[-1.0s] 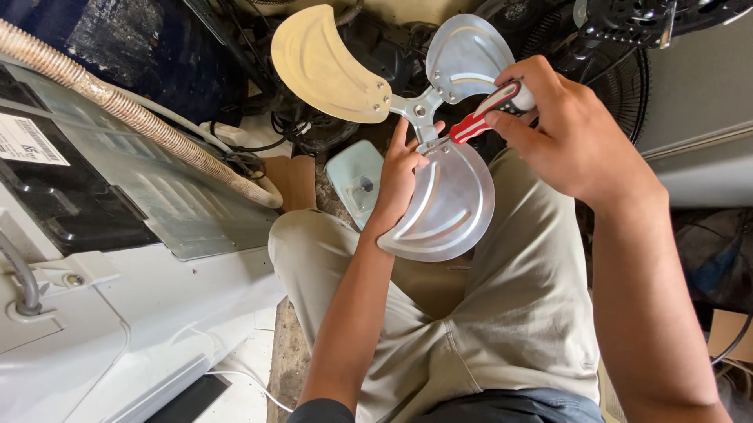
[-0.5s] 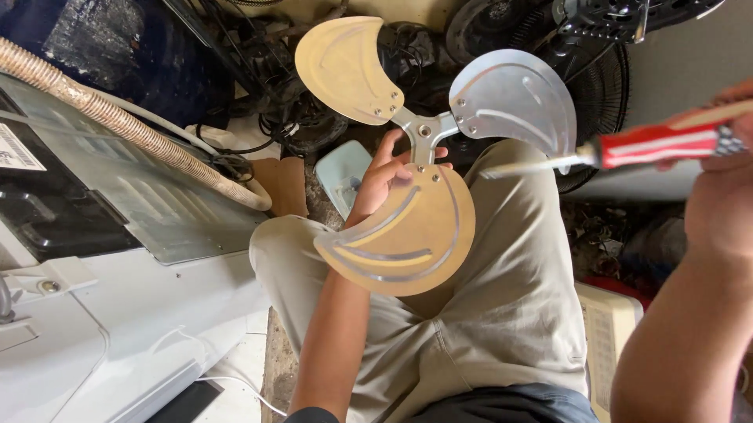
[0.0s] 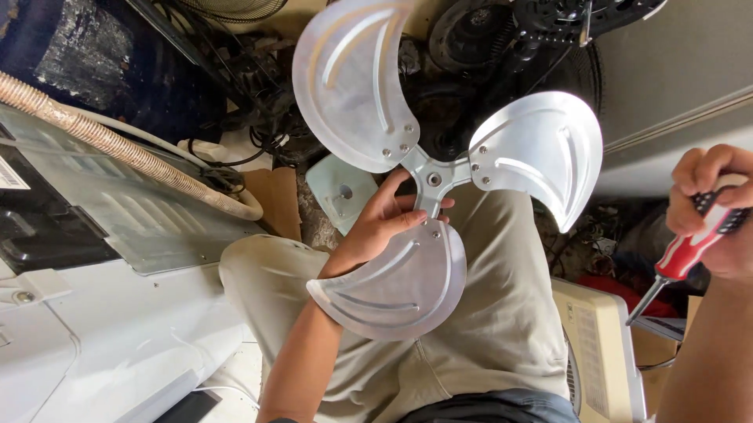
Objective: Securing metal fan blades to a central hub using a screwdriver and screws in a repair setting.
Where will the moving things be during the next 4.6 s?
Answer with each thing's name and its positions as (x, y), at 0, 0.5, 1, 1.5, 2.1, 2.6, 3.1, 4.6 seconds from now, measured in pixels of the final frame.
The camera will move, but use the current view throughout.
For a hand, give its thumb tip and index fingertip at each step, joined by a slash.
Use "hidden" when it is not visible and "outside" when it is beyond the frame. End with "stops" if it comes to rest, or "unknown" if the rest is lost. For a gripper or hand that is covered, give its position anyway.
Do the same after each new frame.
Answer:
three-blade metal fan propeller: (434, 179) (412, 185) (363, 159) (335, 140) (321, 118) (338, 121) (345, 130) (352, 183)
red and white screwdriver: (686, 251) (623, 237) (547, 193) (490, 178) (477, 184) (469, 185) (450, 197) hidden
left hand: (422, 212)/(427, 167) (400, 208)/(402, 171) (353, 160)/(352, 175) (335, 147)/(335, 158) (323, 125)/(316, 131) (338, 140)/(328, 128) (346, 142)/(341, 135) (258, 158)/(265, 154)
right hand: (713, 200)/(704, 194) (570, 174)/(579, 158) (503, 139)/(509, 145) (473, 107)/(465, 123) (459, 130)/(452, 140) (448, 130)/(439, 143) (414, 158)/(410, 167) (367, 197)/(371, 187)

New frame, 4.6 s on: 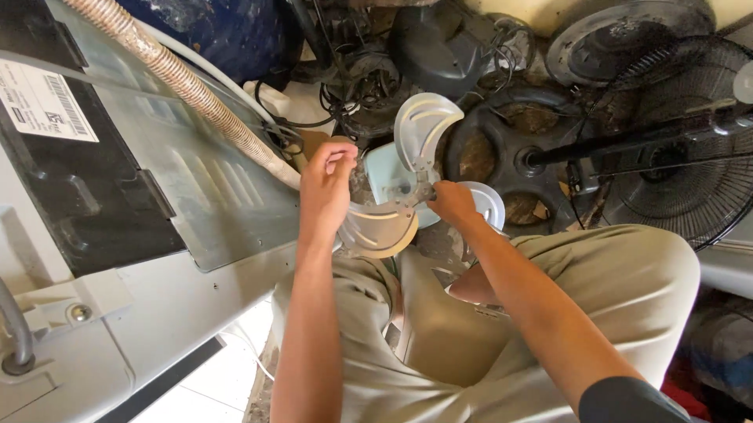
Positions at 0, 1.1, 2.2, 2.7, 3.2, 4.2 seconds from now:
three-blade metal fan propeller: (421, 190) (406, 192) stops
red and white screwdriver: hidden hidden (462, 134) (452, 140) (442, 154) (421, 151)
left hand: (348, 158)/(355, 153) (372, 144)/(376, 141) (400, 165)/(388, 157) (383, 161)/(380, 159) (384, 162)/(383, 159) (389, 160)/(388, 157)
right hand: (429, 206)/(436, 195) (415, 192)/(424, 186) (478, 143)/(487, 137) (474, 154)/(472, 155) (464, 161)/(463, 163) (446, 149)/(454, 152)

